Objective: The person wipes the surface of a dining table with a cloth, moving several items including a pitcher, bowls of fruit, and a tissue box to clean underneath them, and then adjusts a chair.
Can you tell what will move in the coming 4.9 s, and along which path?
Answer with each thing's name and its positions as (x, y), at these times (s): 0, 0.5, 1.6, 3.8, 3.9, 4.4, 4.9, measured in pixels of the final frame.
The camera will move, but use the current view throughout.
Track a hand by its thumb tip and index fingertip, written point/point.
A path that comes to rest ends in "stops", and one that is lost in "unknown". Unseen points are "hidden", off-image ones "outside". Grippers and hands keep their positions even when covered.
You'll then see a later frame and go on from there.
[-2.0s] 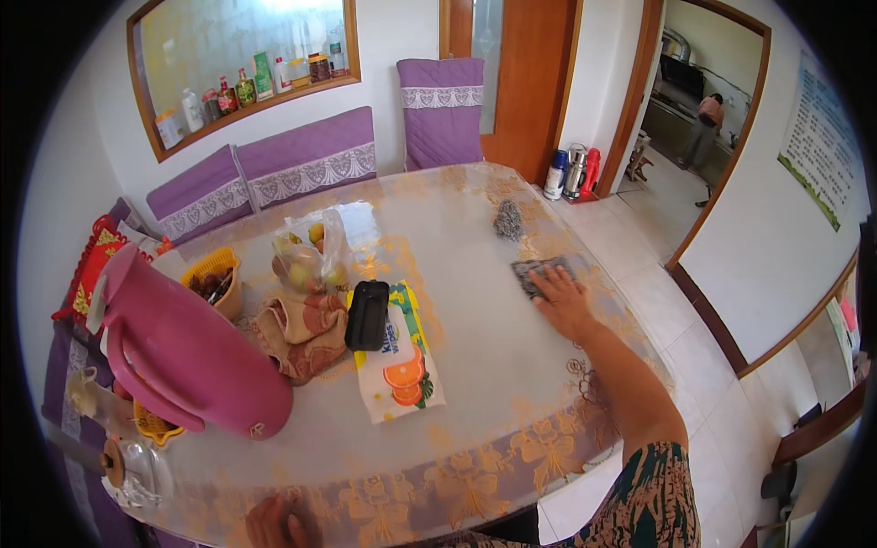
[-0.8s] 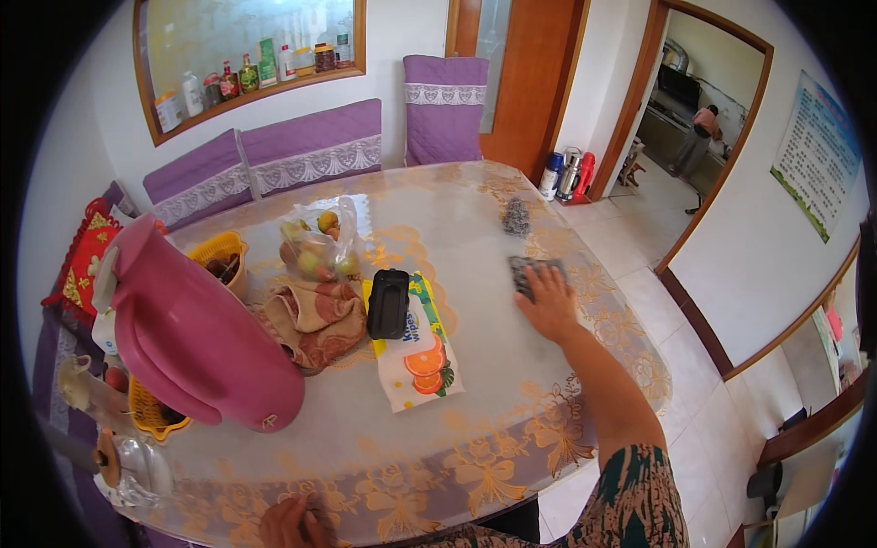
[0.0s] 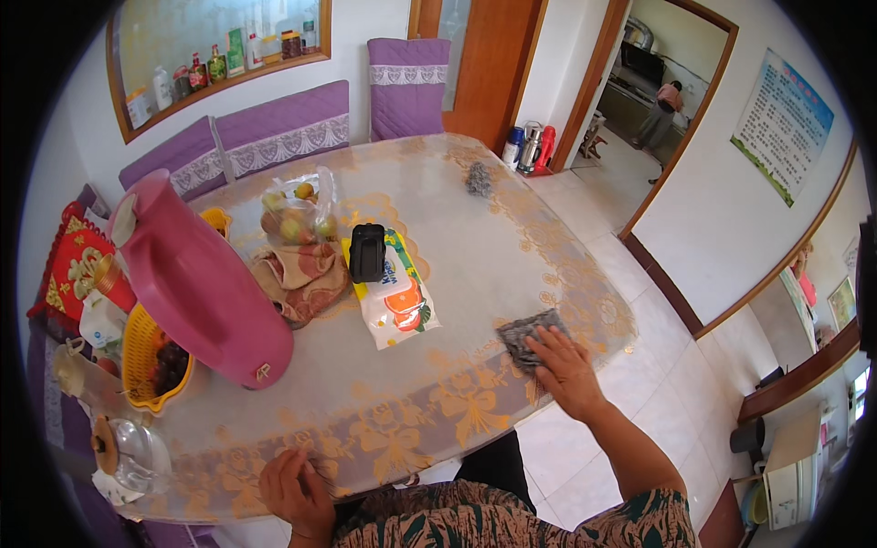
gray cleaning cloth: (532, 338) (512, 337) (458, 239) (336, 342) (331, 351) (486, 343) (585, 295)
left hand: (304, 466)/(300, 456) (302, 466)/(301, 454) (300, 466)/(298, 453) (249, 472)/(235, 456) stops
right hand: (539, 371)/(531, 338) (510, 377)/(504, 342) (455, 260)/(452, 235) (340, 383)/(323, 347) (337, 396)/(316, 361) (481, 387)/(467, 353) (565, 317)/(571, 293)

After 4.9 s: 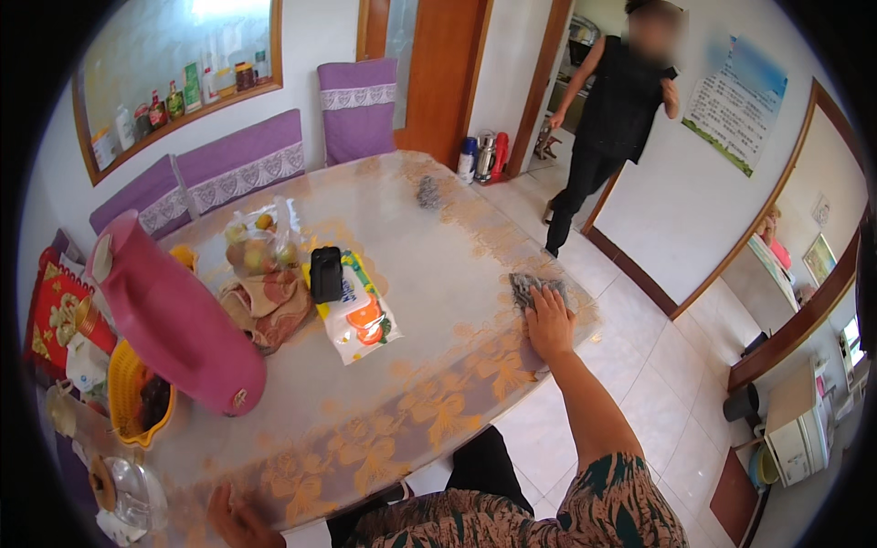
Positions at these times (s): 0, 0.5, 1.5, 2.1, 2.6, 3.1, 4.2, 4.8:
gray cleaning cloth: (539, 292) (317, 436) (204, 488) (214, 482) (197, 451) (195, 455) (252, 488) (260, 475)
left hand: (231, 503)/(220, 490) (234, 504)/(221, 489) (236, 489)/(207, 462) (242, 480)/(210, 454) (224, 455)/(198, 430) (210, 461)/(188, 433) (290, 483)/(251, 454) (245, 519)/(221, 493)
right hand: (521, 315)/(525, 291) (346, 479)/(314, 447) (448, 387)/(445, 372) (448, 389)/(445, 374) (436, 397)/(436, 384) (431, 399)/(428, 386) (443, 392)/(434, 380) (282, 521)/(249, 493)

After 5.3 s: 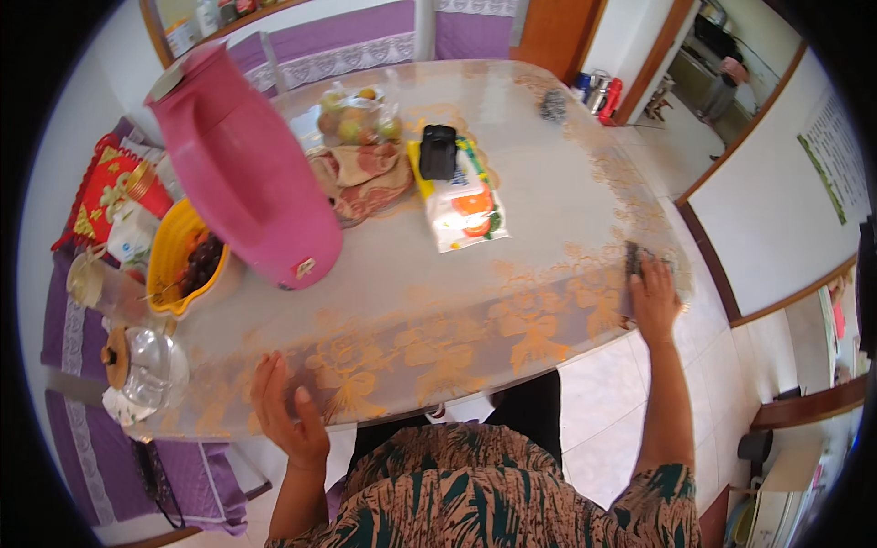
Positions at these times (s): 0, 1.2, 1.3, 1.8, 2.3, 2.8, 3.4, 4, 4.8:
gray cleaning cloth: (644, 269) (490, 304) (426, 336) (581, 239) (609, 245) (627, 243) (617, 250) (613, 248) (686, 225)
left hand: (294, 391)/(278, 361) (283, 392)/(266, 359) (293, 386)/(277, 354) (423, 367)/(421, 339) (412, 389)/(404, 358) (411, 385)/(408, 352) (408, 393)/(398, 364) (667, 334)/(657, 310) (662, 272)/(652, 252)
right hand: (623, 283)/(635, 255) (475, 347)/(477, 304) (411, 379)/(400, 337) (564, 268)/(565, 230) (600, 280)/(599, 237) (629, 275)/(622, 236) (627, 285)/(613, 245) (625, 261)/(611, 247) (684, 220)/(677, 223)

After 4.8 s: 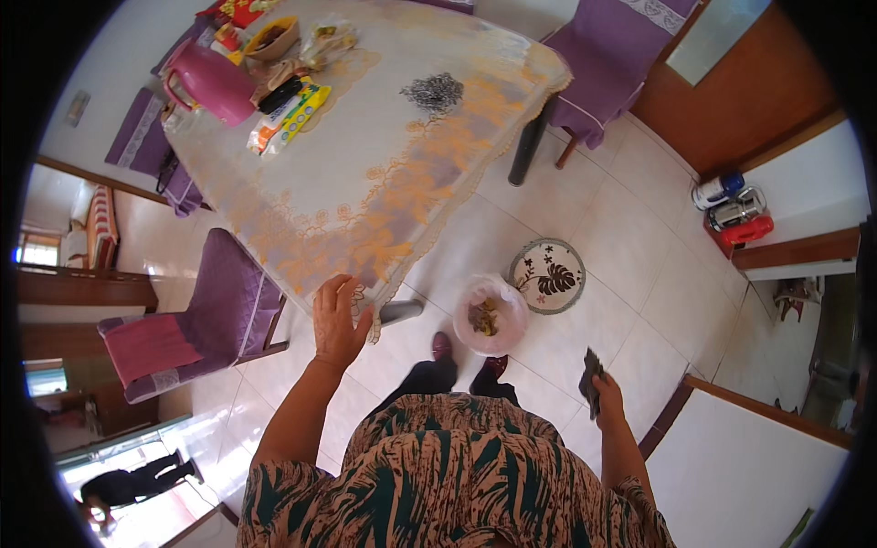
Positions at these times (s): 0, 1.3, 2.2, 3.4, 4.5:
gray cleaning cloth: (592, 382) (540, 311) (420, 144) (369, 98) (433, 150)
left hand: (366, 310)/(357, 280) (392, 303)/(372, 277) (394, 309)/(373, 288) (390, 373)/(369, 365) (358, 379)/(345, 368)
right hand: (593, 374)/(590, 368) (543, 301)/(537, 295) (423, 180)/(409, 149) (369, 126)/(360, 100) (433, 179)/(425, 149)

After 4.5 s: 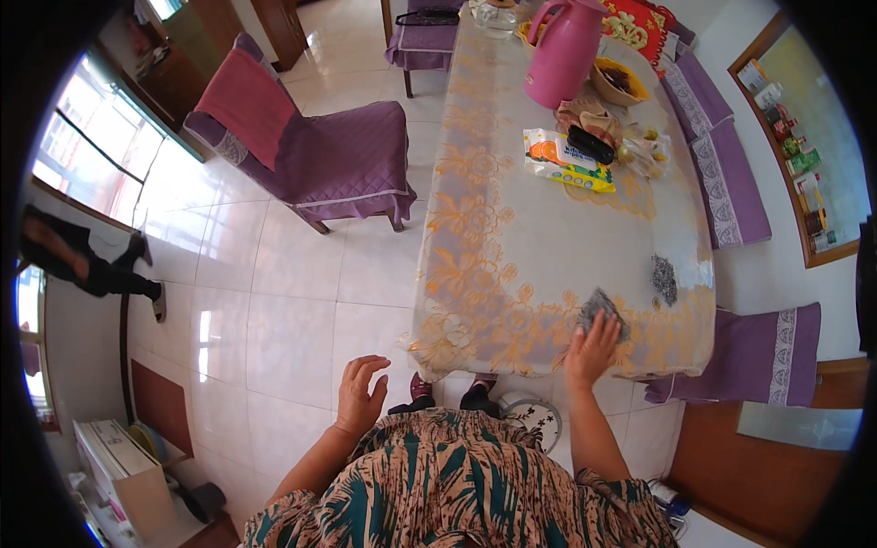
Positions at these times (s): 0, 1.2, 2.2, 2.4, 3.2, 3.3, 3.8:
gray cleaning cloth: (602, 316) (630, 342) (549, 283) (597, 247) (578, 264) (583, 233) (703, 294)
steel wool scrubber: (663, 279) (671, 283) (546, 207) stops
left hand: (382, 379)/(386, 364) (641, 294)/(671, 283) (514, 286)/(514, 252) (507, 336)/(504, 306) (506, 340)/(499, 312) stops
right hand: (577, 329)/(599, 308) (609, 367)/(621, 340) (537, 315)/(536, 281) (583, 274)/(589, 244) (559, 292)/(567, 260) (567, 260)/(574, 230) (688, 303)/(701, 291)

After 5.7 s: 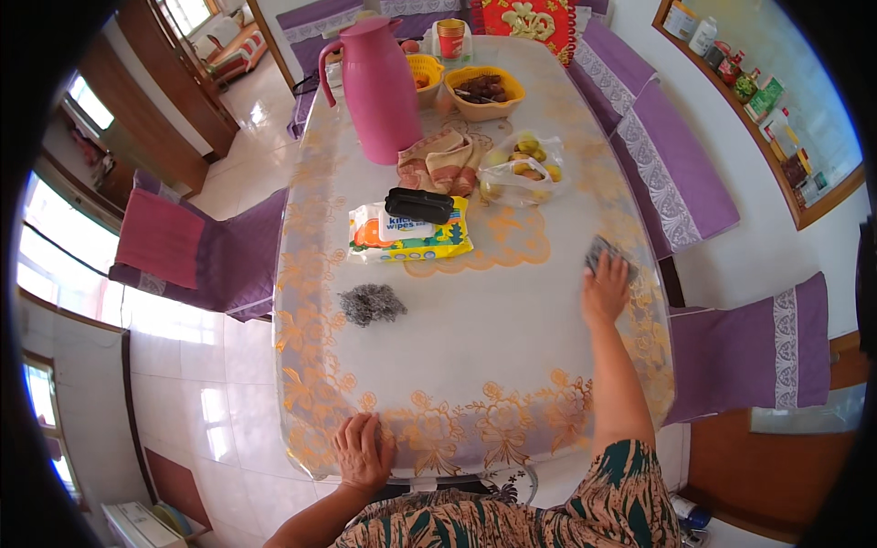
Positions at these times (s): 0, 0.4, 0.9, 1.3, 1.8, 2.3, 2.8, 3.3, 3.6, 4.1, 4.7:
gray cleaning cloth: (610, 262) (600, 291) (451, 394) (397, 422) (408, 383) (354, 399) (352, 410) (360, 420) (360, 419) (348, 406) (589, 325)
left hand: (389, 442)/(374, 417) (388, 442)/(373, 415) (389, 438)/(372, 407) (380, 443)/(369, 410) (426, 403)/(432, 372) (358, 402)/(354, 374) (361, 416)/(350, 386) (374, 426)/(361, 397) (374, 427)/(359, 396) (358, 409)/(329, 383) (606, 335)/(595, 304)
right hand: (587, 274)/(605, 253) (586, 314)/(596, 286) (430, 422)/(439, 388) (432, 442)/(447, 419) outside outside outside outside/(523, 541) (532, 526)/(538, 518) (560, 507)/(562, 500) (624, 501)/(622, 498)

